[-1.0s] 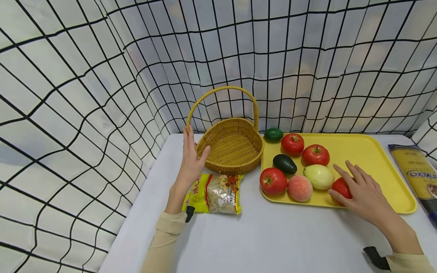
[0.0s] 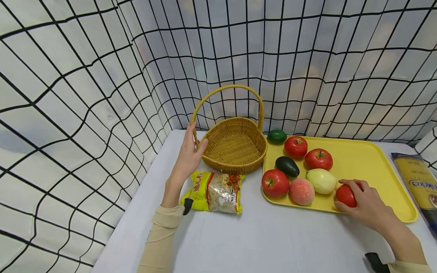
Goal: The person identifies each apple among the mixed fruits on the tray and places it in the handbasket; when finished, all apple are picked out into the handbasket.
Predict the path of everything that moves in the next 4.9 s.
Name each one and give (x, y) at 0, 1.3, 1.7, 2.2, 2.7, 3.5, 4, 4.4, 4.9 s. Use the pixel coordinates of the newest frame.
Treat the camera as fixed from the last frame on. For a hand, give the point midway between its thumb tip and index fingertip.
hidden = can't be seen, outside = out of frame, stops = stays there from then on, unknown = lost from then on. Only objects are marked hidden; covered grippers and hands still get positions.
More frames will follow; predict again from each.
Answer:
red apple: (348, 195) (324, 170) (282, 149) (241, 142) (221, 142) (218, 147) (219, 147) (221, 146) (224, 147)
right hand: (326, 190) (303, 170) (262, 153) (226, 144) (206, 144) (205, 145) (205, 147) (212, 144) (238, 139)

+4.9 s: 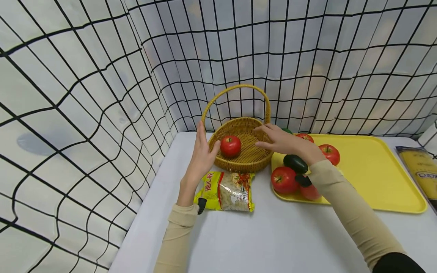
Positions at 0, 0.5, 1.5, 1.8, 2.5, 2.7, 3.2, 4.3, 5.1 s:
red apple: (328, 155) (328, 155) (328, 155) (328, 155) (328, 155) (328, 155) (328, 155) (324, 155) (347, 143)
right hand: (246, 138) (281, 146) (358, 134) (362, 131) (340, 137) (331, 137) (314, 142) (307, 154) (329, 139)

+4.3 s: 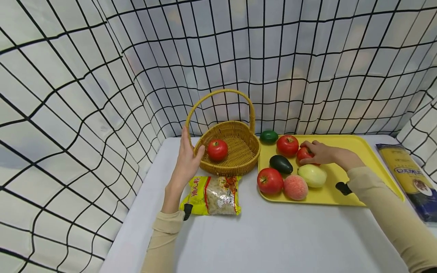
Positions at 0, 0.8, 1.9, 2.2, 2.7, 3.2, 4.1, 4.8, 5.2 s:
red apple: (307, 155) (326, 143) (361, 145) (365, 142) (364, 140) (365, 139) (340, 130) (244, 131) (233, 138)
right hand: (291, 155) (310, 140) (341, 139) (345, 136) (344, 135) (346, 135) (323, 132) (230, 137) (221, 139)

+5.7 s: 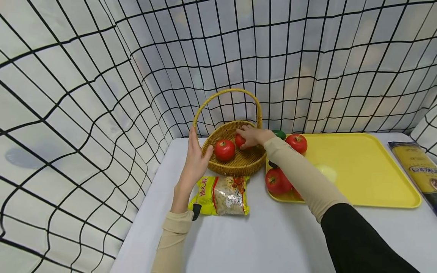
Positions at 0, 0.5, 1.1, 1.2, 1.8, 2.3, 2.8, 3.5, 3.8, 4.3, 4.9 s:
red apple: (278, 181) (278, 181) (278, 181) (278, 181) (278, 181) (278, 181) (278, 181) (276, 183) (275, 183) (276, 184) (290, 167)
right hand: (229, 141) (229, 139) (254, 134) (272, 134) (383, 120) (367, 125) (293, 152) (256, 181) (257, 185) (259, 187) (271, 170)

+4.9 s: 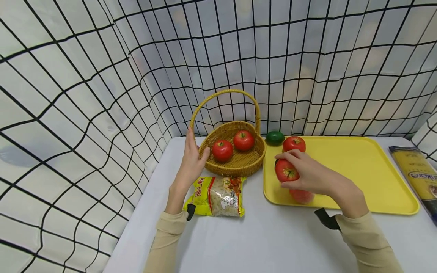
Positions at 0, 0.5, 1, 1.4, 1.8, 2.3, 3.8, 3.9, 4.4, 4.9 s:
red apple: (287, 170) (318, 156) (325, 154) (318, 155) (305, 156) (298, 143) (216, 138) (216, 138) (218, 141) (221, 140)
right hand: (268, 172) (296, 156) (303, 154) (296, 154) (284, 156) (279, 148) (203, 137) (203, 138) (207, 136) (211, 135)

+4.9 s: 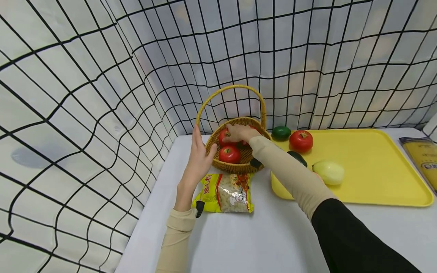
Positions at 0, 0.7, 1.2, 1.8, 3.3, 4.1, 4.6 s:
right hand: (217, 133) (239, 139) (259, 153) (274, 157) (286, 135) (281, 140) (281, 137)

